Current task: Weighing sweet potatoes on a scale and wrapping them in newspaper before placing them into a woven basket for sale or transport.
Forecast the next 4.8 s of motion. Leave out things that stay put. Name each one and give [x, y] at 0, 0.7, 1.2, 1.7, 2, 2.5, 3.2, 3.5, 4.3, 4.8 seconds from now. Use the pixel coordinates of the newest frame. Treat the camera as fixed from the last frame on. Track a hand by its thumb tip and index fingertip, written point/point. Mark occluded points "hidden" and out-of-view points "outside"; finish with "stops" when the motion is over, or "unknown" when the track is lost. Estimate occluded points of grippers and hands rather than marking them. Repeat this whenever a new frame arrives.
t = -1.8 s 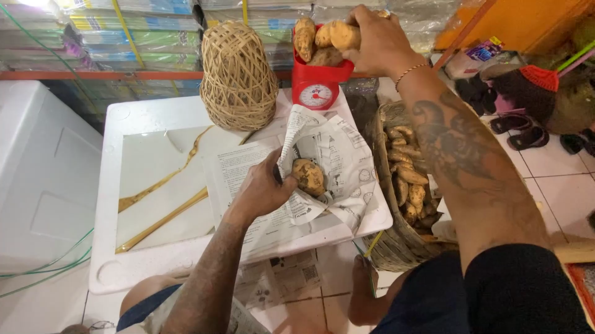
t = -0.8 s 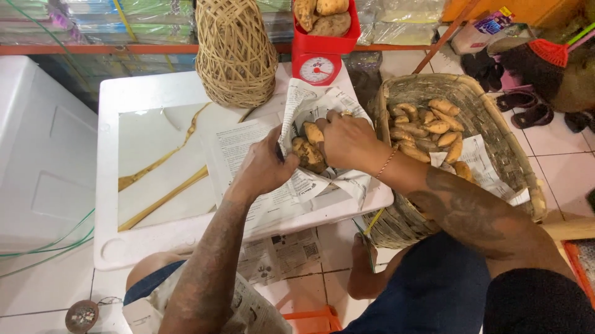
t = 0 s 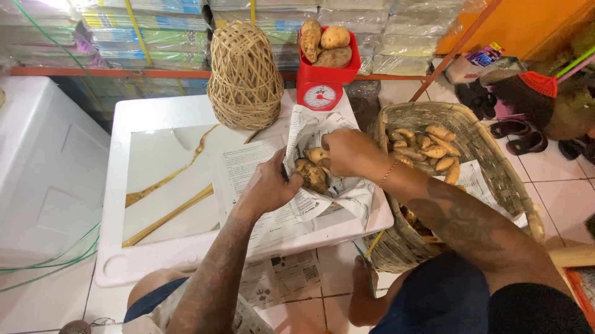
oval orange sweet potato: [335, 37] [331, 37] [338, 33] [352, 53] [321, 146] [304, 160] [302, 171] stops
large dirt-speckled sweet potato: [310, 40] [310, 40] [310, 40] [310, 40] [310, 40] [310, 40] [310, 40] [310, 40] [310, 27] [309, 59]
newspaper wrapping sheet: [337, 186] [350, 164] [351, 163] [349, 165] [350, 185] [338, 136] [339, 136] [351, 164] [322, 136] [350, 164]
right hand: [324, 162]/[329, 156] [340, 56]/[328, 20] [342, 55]/[335, 21] [349, 52]/[351, 52] [317, 161]/[322, 143] [305, 174]/[312, 157] [303, 163]/[309, 153] [309, 110]/[315, 113] [296, 32]/[325, 24] [318, 77]/[307, 47]

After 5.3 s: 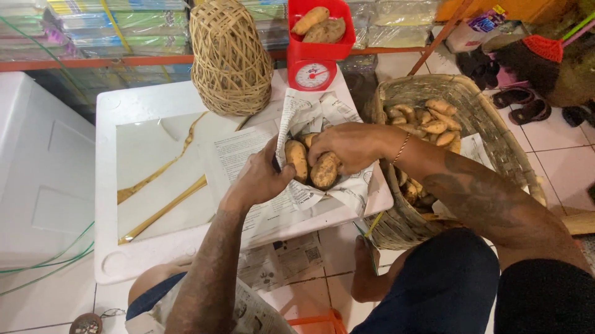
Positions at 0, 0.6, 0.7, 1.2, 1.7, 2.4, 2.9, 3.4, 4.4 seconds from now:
long grey-brown sweet potato: [325, 32] [325, 32] [325, 32] [325, 32] [317, 31] [320, 14] [348, 33] [308, 147] [311, 136]
newspaper wrapping sheet: [333, 116] [339, 188] [353, 175] [356, 147] [350, 143] [349, 138] [346, 141] [349, 176] [353, 165]
right hand: [340, 171]/[315, 165] [337, 163]/[314, 153] [341, 145]/[320, 136] [328, 102]/[329, 92] [335, 40]/[315, 20] [332, 33]/[326, 5] [340, 22]/[357, 32] [325, 163]/[324, 132] [316, 122]/[313, 115]

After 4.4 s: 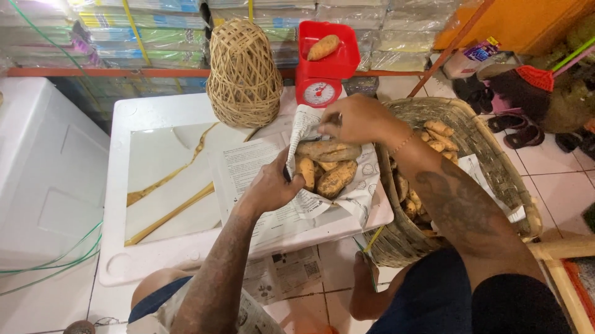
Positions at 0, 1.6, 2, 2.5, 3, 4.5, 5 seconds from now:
slender orange sweet potato: [323, 47] hidden [320, 162] [319, 167] stops
newspaper wrapping sheet: [358, 176] [356, 167] [340, 197] [339, 199] [334, 198] [338, 198] [346, 186]
left hand: [304, 178]/[297, 148] [302, 174]/[296, 145] [306, 173]/[296, 144] [308, 164]/[292, 145] [308, 171]/[290, 144] [312, 173]/[293, 143] [309, 177]/[290, 147]
right hand: [325, 134]/[322, 128] [331, 69]/[344, 81] [329, 182]/[333, 161] [323, 186]/[324, 162] [326, 180]/[323, 158] [336, 179]/[335, 168] [356, 133]/[357, 124]

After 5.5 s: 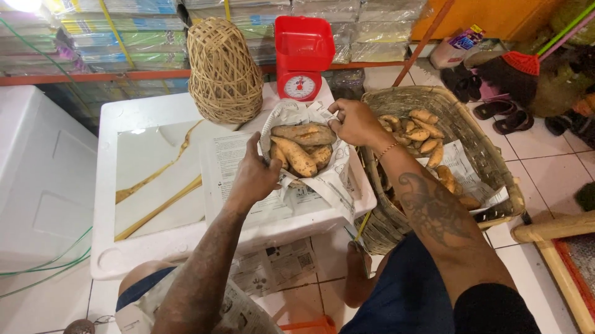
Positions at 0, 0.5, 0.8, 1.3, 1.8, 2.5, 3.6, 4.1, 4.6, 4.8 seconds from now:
newspaper wrapping sheet: [325, 174] [315, 195] [306, 200] [303, 202] [302, 203] [324, 204] [329, 205] [326, 206] [317, 206] [324, 207]
left hand: [279, 165]/[261, 137] [277, 148]/[277, 124] [276, 138]/[278, 121] [254, 145]/[249, 133] [150, 132]/[160, 127] [291, 205]/[287, 197] [287, 197]/[290, 191] [304, 212]/[294, 193] [295, 184]/[263, 169] [286, 180]/[269, 156]
right hand: [335, 123]/[331, 112] [352, 149]/[354, 141] [350, 172]/[356, 168] [354, 178]/[363, 180] [346, 178]/[351, 176] [355, 213]/[356, 225] [285, 302]/[291, 295] [342, 201]/[340, 184] [342, 204]/[362, 146] [360, 190]/[364, 150]

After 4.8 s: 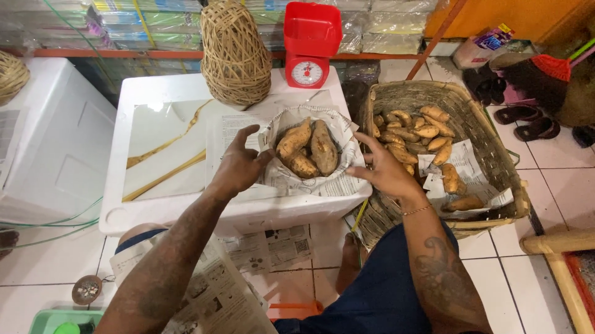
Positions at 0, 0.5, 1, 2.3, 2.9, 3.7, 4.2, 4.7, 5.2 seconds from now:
newspaper wrapping sheet: [311, 184] [313, 184] [308, 187] [317, 180] [317, 170] [314, 148] [314, 167] [318, 160] [318, 153]
left hand: [276, 153]/[263, 131] [275, 150]/[265, 124] [275, 147]/[269, 134] [267, 170]/[277, 150] [274, 169]/[281, 149] [275, 149]/[277, 154] [278, 162]/[284, 149] [275, 160]/[281, 162] [266, 146]/[275, 144]
right hand: [346, 170]/[356, 133] [351, 176]/[353, 158] [351, 222]/[342, 217] [353, 164]/[348, 157] [350, 173]/[348, 163] [424, 112]/[394, 128] [314, 125]/[298, 150] [329, 145]/[326, 156] [385, 180]/[367, 149]

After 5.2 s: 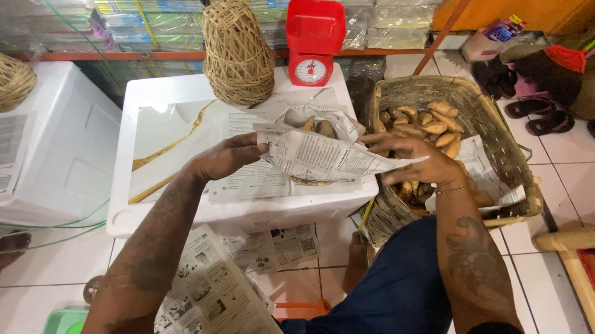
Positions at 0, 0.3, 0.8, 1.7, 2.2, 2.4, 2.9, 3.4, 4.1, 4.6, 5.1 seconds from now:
newspaper wrapping sheet: [321, 154] [318, 141] [318, 136] [311, 149] [308, 151] [312, 149] [321, 149] [319, 113] [314, 123] [306, 123] [308, 113]
small woven bamboo basket: [313, 181] [313, 181] [313, 181] [302, 178] [297, 179] [299, 179] [308, 180] [275, 163] [272, 170] [276, 171] [293, 173]
left hand: [268, 148]/[277, 146] [262, 161]/[256, 148] [273, 128]/[269, 143] [291, 146]/[295, 143] [292, 160]/[295, 148] [293, 163]/[294, 144] [302, 162]/[297, 148] [291, 160]/[281, 137] [289, 140]/[282, 130] [242, 115]/[235, 104] [299, 125]/[229, 111]
right hand: [390, 180]/[371, 149] [378, 133]/[385, 139] [404, 89]/[408, 80] [308, 119]/[286, 122] [310, 135]/[292, 128] [313, 131]/[295, 124] [310, 126]/[297, 123] [280, 167]/[288, 158] [281, 176]/[280, 175] [284, 173]/[281, 168] [302, 176]/[298, 158]

